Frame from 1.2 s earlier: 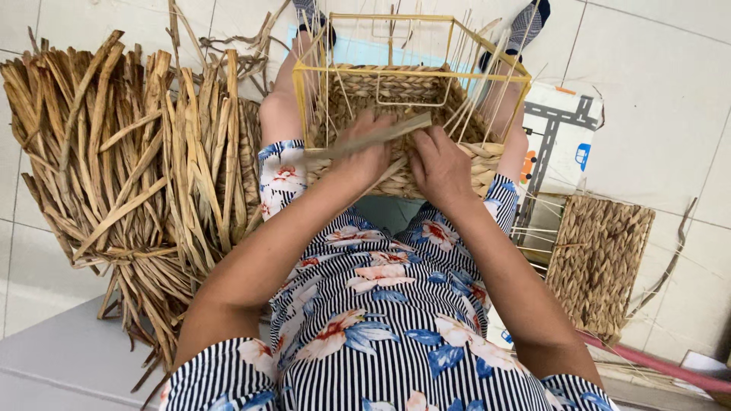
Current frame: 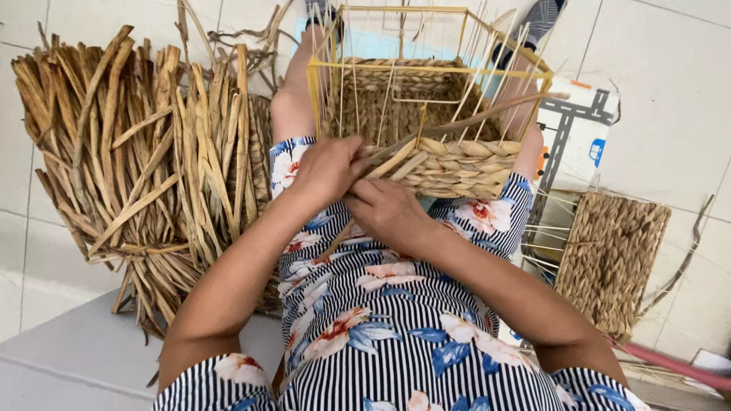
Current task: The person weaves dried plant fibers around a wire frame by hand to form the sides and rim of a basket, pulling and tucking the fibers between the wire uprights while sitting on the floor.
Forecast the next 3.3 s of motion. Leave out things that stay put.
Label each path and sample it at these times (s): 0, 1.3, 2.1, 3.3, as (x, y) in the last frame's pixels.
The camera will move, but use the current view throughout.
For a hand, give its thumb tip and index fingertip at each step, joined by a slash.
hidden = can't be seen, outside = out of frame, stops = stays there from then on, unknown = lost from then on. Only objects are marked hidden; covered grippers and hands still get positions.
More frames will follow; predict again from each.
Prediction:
dried plant fiber strand: (428, 132) (288, 155) (286, 157) (282, 191)
left hand: (361, 167)/(354, 167) (371, 139)/(378, 131) (377, 142)/(382, 136) (374, 154)/(372, 142)
right hand: (357, 220)/(352, 208) (436, 144)/(426, 137) (437, 142)/(431, 132) (403, 147)/(400, 139)

